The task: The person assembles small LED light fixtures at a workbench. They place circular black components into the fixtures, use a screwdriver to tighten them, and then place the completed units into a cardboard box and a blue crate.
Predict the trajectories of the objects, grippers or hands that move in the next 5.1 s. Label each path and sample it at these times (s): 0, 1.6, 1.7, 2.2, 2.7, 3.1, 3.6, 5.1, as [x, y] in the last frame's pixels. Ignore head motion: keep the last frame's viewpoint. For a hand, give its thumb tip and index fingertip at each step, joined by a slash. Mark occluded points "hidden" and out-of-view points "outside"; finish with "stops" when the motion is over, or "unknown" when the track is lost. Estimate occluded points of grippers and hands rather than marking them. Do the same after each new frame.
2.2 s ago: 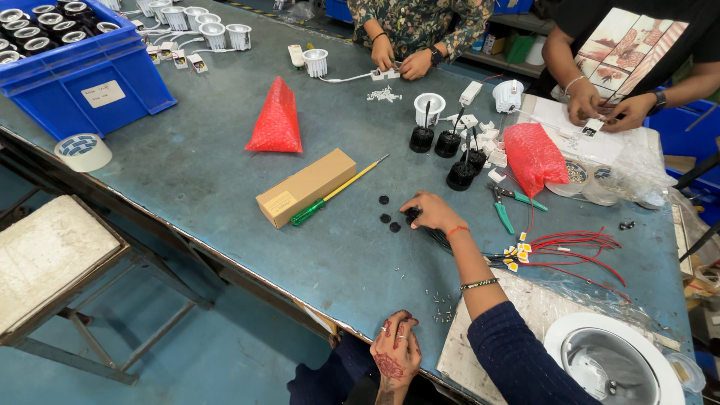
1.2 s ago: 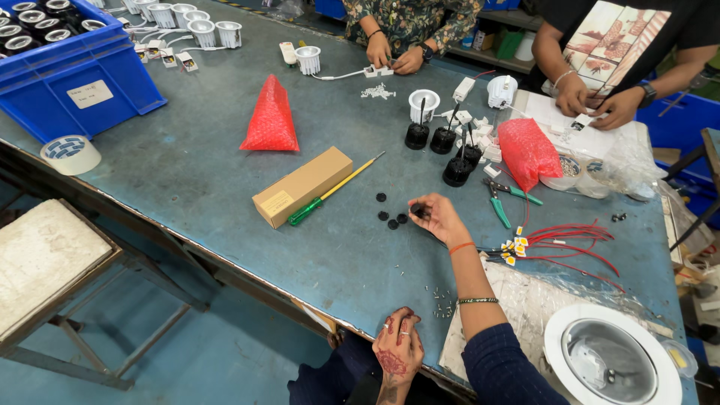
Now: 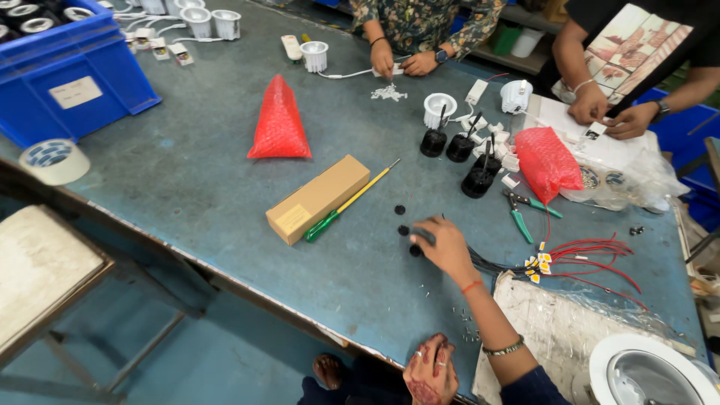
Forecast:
black finned LED fixture with cable: [476, 183] [476, 183] [476, 183] [427, 214] [371, 258] [376, 252] [373, 250] [372, 270]
small round black cap: [399, 209] [399, 209] [399, 209] [399, 209] [399, 209] [399, 209] [399, 209] [445, 254]
small round black cap: [423, 234] [504, 219] stops
small round black cap: [428, 239] [505, 220] [504, 222] [498, 228] stops
left hand: [446, 351]/[450, 345] [415, 327]/[426, 325] [410, 323]/[421, 321] [368, 260]/[367, 232] [371, 275]/[374, 234] [372, 277]/[370, 231] [374, 272]/[375, 231] [364, 279]/[375, 264]
right hand: [412, 244]/[414, 226] [496, 212]/[507, 202] [495, 198]/[519, 187] [428, 225]/[432, 198] [419, 250]/[413, 235] [368, 215]/[375, 221] [373, 254]/[377, 237] [450, 246]/[456, 239]

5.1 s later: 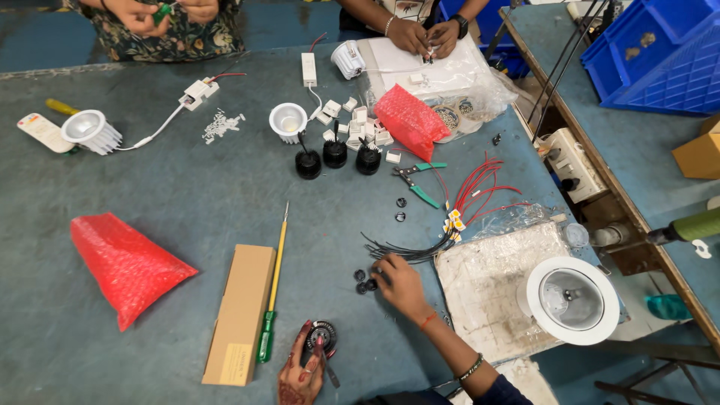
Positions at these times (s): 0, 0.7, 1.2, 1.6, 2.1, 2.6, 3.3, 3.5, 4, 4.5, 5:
long yellow screwdriver with green handle: [276, 280] [270, 276] [296, 251] [305, 245] stops
small round black cap: [372, 281] [365, 281] [365, 281] [365, 281] [365, 280] [346, 314] [302, 332] [300, 333] [302, 333] [303, 334] [305, 328]
left hand: [319, 353]/[322, 338] [312, 350]/[318, 335] [314, 352]/[316, 336] [306, 352]/[313, 334] [311, 348]/[320, 341] [313, 349]/[315, 344] [308, 349]/[312, 345] [309, 350]/[313, 346] [308, 349]/[314, 344] [311, 349]/[306, 336] [306, 353]/[310, 343]
right hand: [373, 275]/[374, 266] [264, 295]/[277, 297] [288, 269]/[295, 270] [306, 269]/[309, 264] [373, 290]/[359, 277] [350, 323]/[342, 308] [315, 338]/[295, 327] [310, 339]/[295, 328] [313, 340]/[302, 329] [311, 337]/[305, 330] [313, 337]/[300, 315]

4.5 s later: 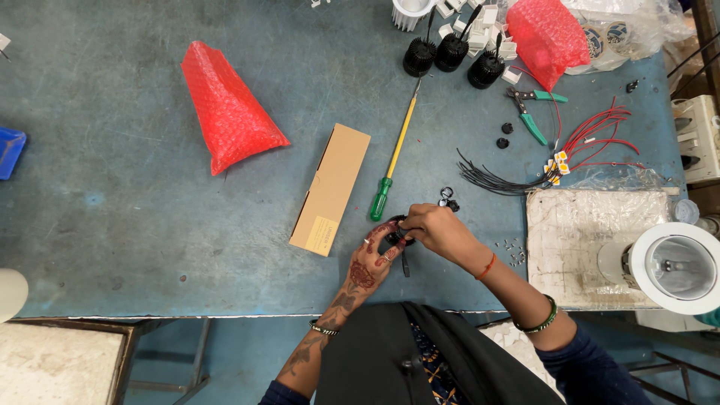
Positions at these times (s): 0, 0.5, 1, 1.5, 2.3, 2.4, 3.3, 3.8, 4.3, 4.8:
black finned LED fixture with cable: [398, 231] [401, 229] [416, 233] [419, 231] [419, 233] [419, 232] [411, 230] [406, 228] stops
small round black cap: [401, 230] [404, 224] [417, 230] [418, 228] [419, 231] [419, 230] [414, 229] [407, 229] stops
left hand: [399, 245]/[398, 232] [397, 247]/[406, 239] [412, 232]/[418, 223] [412, 231]/[423, 219] [409, 237]/[418, 221] [409, 237]/[419, 222] [414, 239]/[416, 227] [409, 237]/[408, 219] stops
right hand: [408, 234]/[403, 226] [409, 235]/[403, 211] [420, 238]/[441, 188] [448, 234]/[455, 213] [433, 241]/[432, 229] [433, 241]/[432, 229] [420, 232]/[418, 227] [414, 230]/[415, 228] [378, 183]/[395, 188] [385, 179]/[399, 169]

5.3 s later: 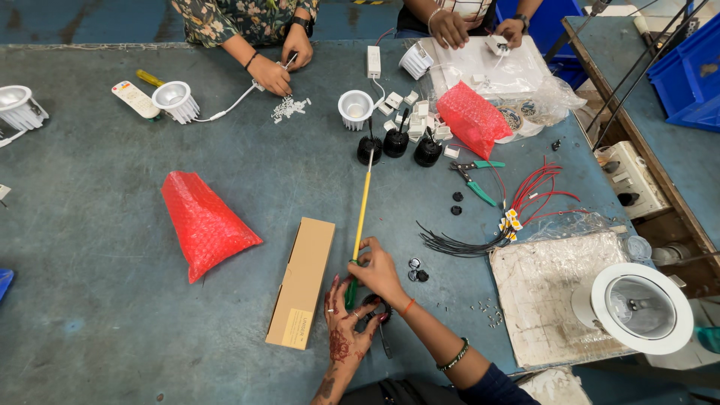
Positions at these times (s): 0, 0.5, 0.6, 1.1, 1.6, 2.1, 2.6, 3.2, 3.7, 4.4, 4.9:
long yellow screwdriver with green handle: [360, 225] [439, 204] [482, 205] [396, 268] [390, 264] [384, 256] [505, 236] [477, 270] [510, 282] [469, 266] [494, 263]
right hand: [352, 265]/[360, 248] [404, 246]/[409, 232] [421, 247]/[426, 239] [395, 321]/[395, 302] [394, 314]/[388, 298] [378, 305]/[381, 301] [441, 272]/[439, 301] [414, 285]/[421, 305] [410, 290]/[415, 306] [402, 286]/[412, 305] [412, 281]/[419, 302]

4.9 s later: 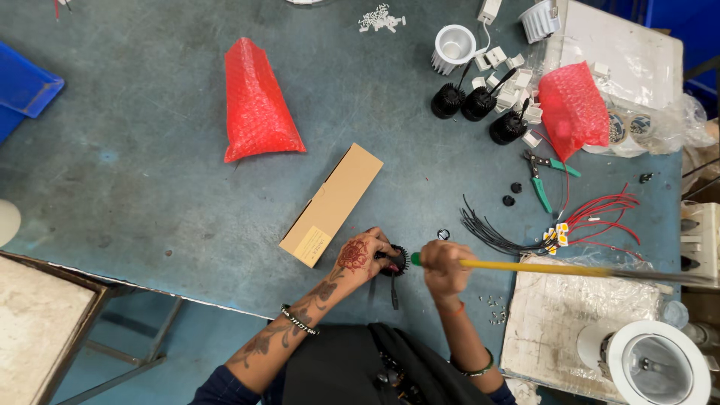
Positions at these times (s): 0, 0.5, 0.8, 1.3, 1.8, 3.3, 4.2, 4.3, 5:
black finned LED fixture with cable: [394, 260] [384, 264] [389, 263] [393, 266] [384, 236] [338, 229] [340, 235] stops
black finned LED fixture with cable: [507, 127] [507, 127] [507, 127] [507, 127] [507, 127] [499, 153] [430, 273] [427, 272] [421, 266]
long yellow screwdriver with green handle: [551, 269] [469, 249] [532, 256] [576, 244] [433, 236] [404, 222] stops
left hand: [392, 267]/[397, 254] [389, 287]/[380, 228] [389, 287]/[384, 234] [389, 286]/[406, 251] [364, 224]/[387, 228] [358, 234]/[338, 209] [391, 293]/[394, 274] [402, 295]/[410, 265] [415, 279]/[421, 261]
right hand: [454, 250]/[448, 272] [422, 244]/[420, 269] [457, 247]/[447, 265] [482, 239]/[468, 265] [426, 269]/[421, 268] [484, 160]/[514, 140] [424, 291]/[438, 258] [424, 292]/[436, 261] [425, 294]/[424, 283]

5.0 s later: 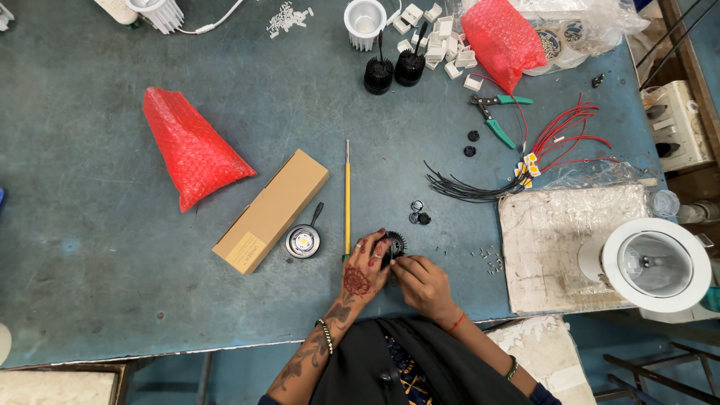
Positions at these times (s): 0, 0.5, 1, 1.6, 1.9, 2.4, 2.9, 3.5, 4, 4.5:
small round black cap: [424, 218] [424, 218] [423, 218] [426, 229] [436, 227] [420, 235] [415, 235] [399, 242] stops
left hand: [390, 261]/[389, 241] [386, 262]/[395, 251] [381, 263]/[397, 250] [384, 265]/[396, 253] [386, 265]/[397, 252] [389, 264]/[396, 251] [383, 264]/[395, 251] [381, 262]/[393, 252] [387, 261]/[392, 253] [386, 264]/[391, 259]
right hand: [399, 273]/[393, 262] [421, 257]/[413, 251] [427, 225]/[425, 215] [431, 234]/[430, 222] [434, 233]/[433, 214] [429, 233]/[418, 225] [411, 240]/[410, 227] [400, 252]/[398, 237] [395, 248]/[391, 233] [390, 249]/[390, 241]

